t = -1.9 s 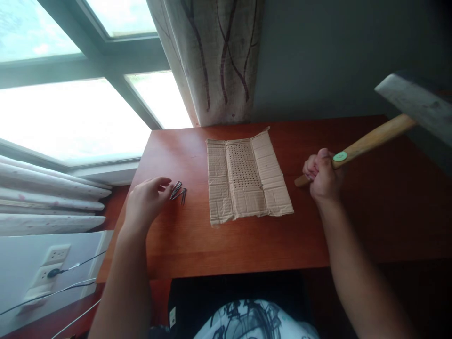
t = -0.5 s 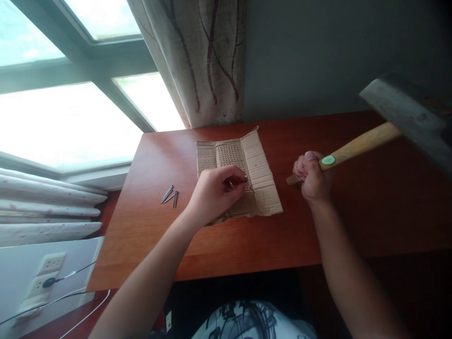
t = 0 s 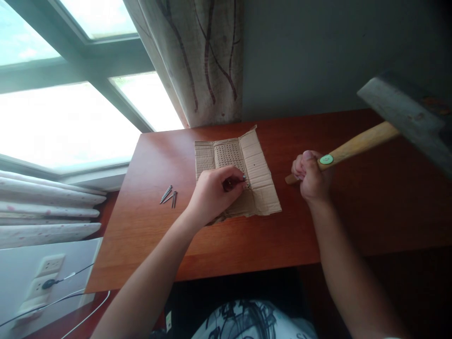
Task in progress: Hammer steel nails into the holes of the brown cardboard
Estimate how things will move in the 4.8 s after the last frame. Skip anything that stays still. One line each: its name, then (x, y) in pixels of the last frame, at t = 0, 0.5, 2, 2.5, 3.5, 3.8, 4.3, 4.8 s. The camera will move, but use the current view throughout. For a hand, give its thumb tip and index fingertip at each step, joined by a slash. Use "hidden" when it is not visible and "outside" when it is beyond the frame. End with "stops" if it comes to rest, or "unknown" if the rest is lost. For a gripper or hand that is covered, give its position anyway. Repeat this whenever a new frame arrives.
wooden-handled hammer: (369, 139) (370, 139) (293, 176) (295, 174) (285, 183) (285, 183) (283, 185) (352, 139)
left hand: (243, 185)/(244, 185) (242, 186)/(243, 188) (241, 188)/(244, 190) (242, 188)/(243, 190) (240, 190)/(246, 175) stops
right hand: (307, 151)/(308, 174) (307, 152)/(308, 174) (315, 197)/(336, 210) (316, 196)/(340, 210) (306, 199)/(329, 213) (305, 201)/(328, 213) (303, 201)/(327, 213) (310, 159)/(323, 174)

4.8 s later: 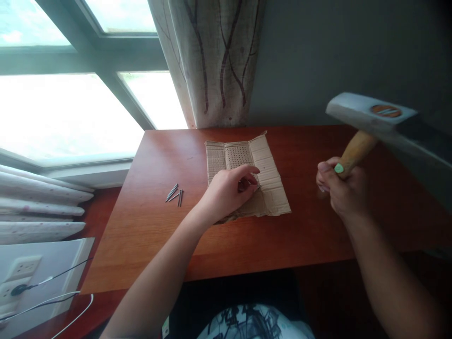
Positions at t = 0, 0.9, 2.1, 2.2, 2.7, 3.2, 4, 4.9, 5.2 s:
steel nail: (179, 199) (179, 199) (173, 185) (183, 182) (252, 179) (253, 181) stops
left hand: (252, 188)/(259, 178) (174, 191)/(170, 193) (177, 190)/(175, 187) (188, 188)/(186, 184) (251, 182)/(251, 181) stops
right hand: (320, 164)/(329, 179) (308, 150)/(307, 170) (311, 153)/(309, 173) (311, 153)/(308, 174) (310, 154)/(307, 174) (309, 155)/(306, 174) stops

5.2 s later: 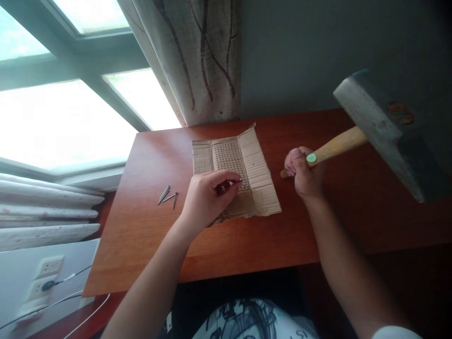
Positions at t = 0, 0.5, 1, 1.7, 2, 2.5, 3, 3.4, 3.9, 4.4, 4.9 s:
wooden-handled hammer: (348, 140) (346, 141) (286, 147) (287, 174) (285, 180) (285, 181) (286, 181) (285, 182) (295, 169) (347, 118) (352, 125)
left hand: (235, 185)/(240, 184) (237, 187)/(240, 188) (238, 188)/(240, 188) (237, 188)/(241, 190) (237, 189)/(240, 190) (238, 191)/(240, 191) (237, 194)/(241, 187) (237, 195)/(241, 185) (238, 194)/(243, 178) (174, 182)/(175, 177) (169, 200)/(167, 201)
right hand: (295, 149)/(297, 170) (293, 151)/(296, 171) (289, 174)/(301, 182) (311, 196)/(331, 206) (309, 199)/(330, 210) (307, 203)/(327, 213) (306, 204)/(325, 213) (305, 203)/(323, 211) (311, 194)/(324, 199) (298, 142)/(303, 163) (302, 143)/(303, 165)

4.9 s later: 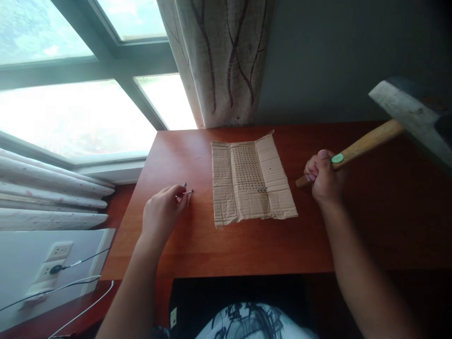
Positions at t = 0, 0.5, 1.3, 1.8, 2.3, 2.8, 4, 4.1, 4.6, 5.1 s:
wooden-handled hammer: (376, 137) (377, 145) (390, 147) (388, 147) (388, 147) (389, 147) (308, 185) (303, 188) stops
steel nail: (186, 193) (189, 191) (253, 182) (254, 182) (253, 183) (255, 182) (257, 186) stops
left hand: (187, 195)/(184, 196) (188, 195)/(186, 193) (250, 187)/(251, 187) (250, 188)/(252, 187) (251, 187)/(252, 186) (250, 188)/(253, 186) (252, 188)/(255, 189) (252, 189)/(254, 190) (251, 190)/(254, 191) (248, 189)/(252, 181)
right hand: (323, 151)/(321, 172) (323, 154)/(321, 174) (328, 154)/(324, 175) (328, 155)/(324, 177) (326, 155)/(324, 176) (326, 155)/(324, 177) (328, 209)/(351, 223) (324, 210)/(346, 223) stops

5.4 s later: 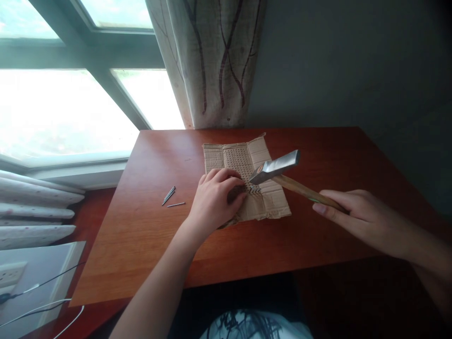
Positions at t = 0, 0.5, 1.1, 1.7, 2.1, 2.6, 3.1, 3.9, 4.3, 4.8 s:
wooden-handled hammer: (294, 186) (284, 193) (354, 154) (349, 144) (337, 131) (366, 140) (361, 144) (354, 146) stops
steel nail: (177, 204) (177, 204) (177, 204) (177, 204) (178, 204) (180, 203) (217, 189) (245, 185) stops
left hand: (243, 193)/(244, 187) (243, 193)/(244, 187) (243, 193)/(243, 187) (243, 193)/(244, 186) (195, 185)/(196, 180) (177, 206)/(179, 209) (220, 195)/(215, 191) (245, 189)/(245, 188) (245, 189)/(244, 187) (245, 191)/(245, 191)
right hand: (311, 210)/(332, 222) (306, 213)/(329, 225) (315, 174)/(327, 193) (307, 153)/(305, 175) (300, 149)/(302, 170) (317, 150)/(314, 172) (316, 152)/(313, 173) (311, 154)/(309, 175) stops

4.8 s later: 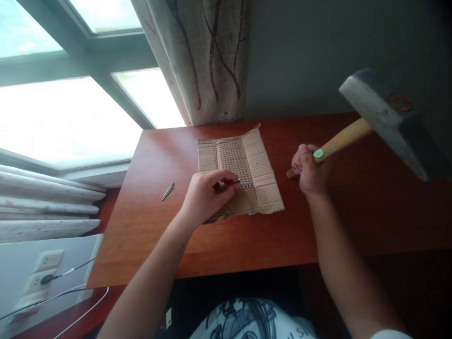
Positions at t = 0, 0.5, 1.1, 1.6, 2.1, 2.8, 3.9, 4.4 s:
wooden-handled hammer: (352, 134) (310, 143) (281, 180) (284, 179) (290, 179) (283, 180) (300, 174) (360, 117)
left hand: (235, 186)/(236, 186) (234, 186)/(237, 186) (234, 187)/(237, 187) (234, 188)/(237, 187) (235, 188)/(235, 189) (235, 193)/(235, 182) (235, 191)/(238, 181) (190, 176)/(189, 172)
right hand: (302, 146)/(305, 168) (295, 167)/(306, 180) (299, 199)/(328, 210) (302, 203)/(331, 213) (300, 201)/(326, 214) (297, 202)/(321, 214) (303, 195)/(320, 203) (307, 136)/(310, 160)

